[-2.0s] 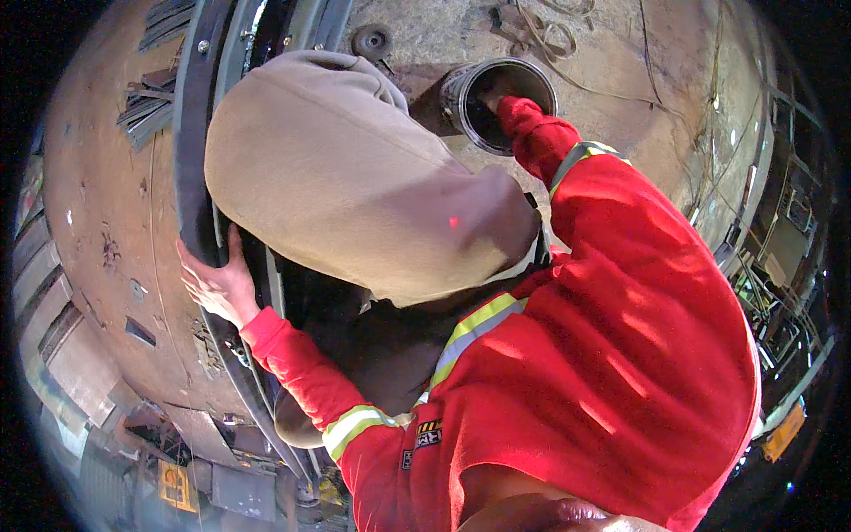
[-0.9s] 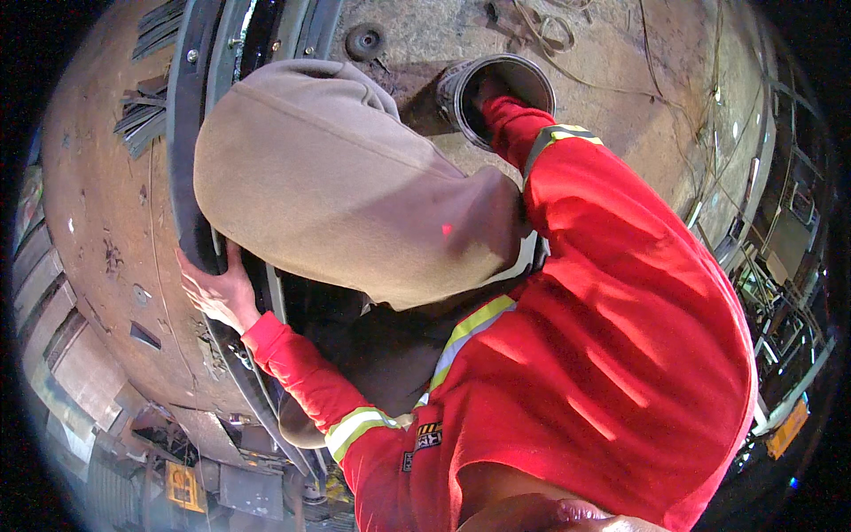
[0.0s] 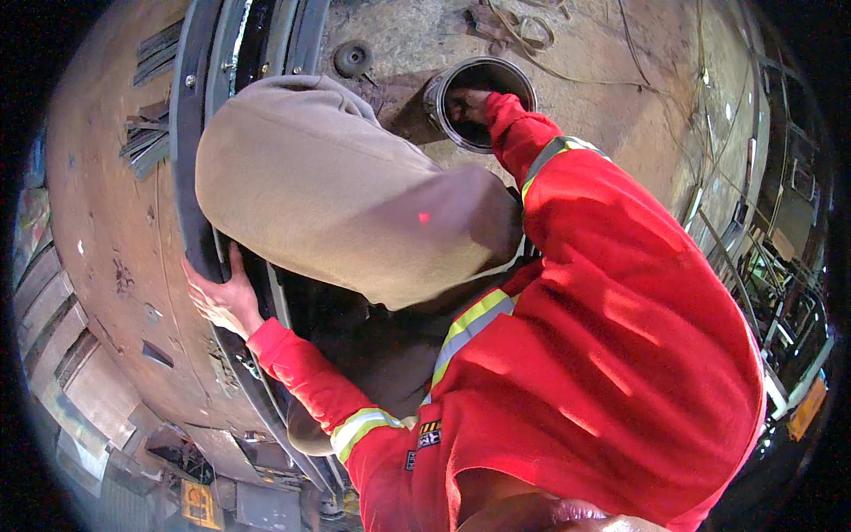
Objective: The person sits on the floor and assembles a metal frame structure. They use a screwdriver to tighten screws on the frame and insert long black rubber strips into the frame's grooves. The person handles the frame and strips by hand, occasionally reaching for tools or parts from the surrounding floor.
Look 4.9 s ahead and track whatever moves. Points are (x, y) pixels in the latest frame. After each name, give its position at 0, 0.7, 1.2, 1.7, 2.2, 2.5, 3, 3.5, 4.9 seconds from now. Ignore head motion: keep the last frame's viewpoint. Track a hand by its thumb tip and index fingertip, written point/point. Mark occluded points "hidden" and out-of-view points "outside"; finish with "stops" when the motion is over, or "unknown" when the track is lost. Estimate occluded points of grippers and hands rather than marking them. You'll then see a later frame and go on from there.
left hand: (234, 244)/(183, 257) (234, 247)/(183, 257) (231, 251)/(183, 259) (234, 252)/(183, 259) (236, 257)/(184, 262) (238, 251)/(186, 264) (238, 241)/(186, 259) (236, 236)/(185, 259) (267, 245)/(263, 226)
right hand: (448, 99)/(449, 103) (461, 111)/(463, 114) (463, 113)/(464, 115) (455, 105)/(458, 106) (443, 101)/(447, 101) (443, 95)/(449, 96) (478, 84)/(475, 89) outside/(286, 6) (232, 214)/(228, 218)

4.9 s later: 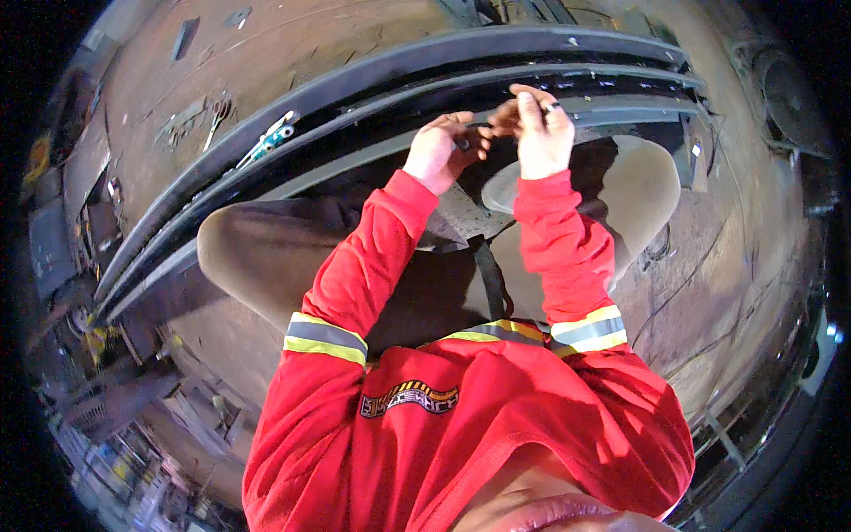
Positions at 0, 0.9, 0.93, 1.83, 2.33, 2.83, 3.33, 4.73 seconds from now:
small metal bolt: (484, 125) (385, 129) (382, 128) hidden hidden hidden hidden (354, 137)
small metal nut: (463, 142) hidden hidden hidden hidden (356, 144) (363, 127) hidden
left hand: (462, 123)/(478, 118) (342, 156)/(347, 157) (343, 156)/(348, 156) (345, 147)/(349, 143) (352, 144)/(355, 135) (349, 136)/(352, 134) (365, 123)/(368, 136) (341, 136)/(346, 139)
right hand: (524, 97)/(512, 92) (388, 129)/(392, 129) (386, 129)/(389, 128) (369, 125)/(375, 122) (369, 125)/(373, 123) (369, 123)/(380, 121) (399, 123)/(391, 121) (365, 133)/(369, 127)

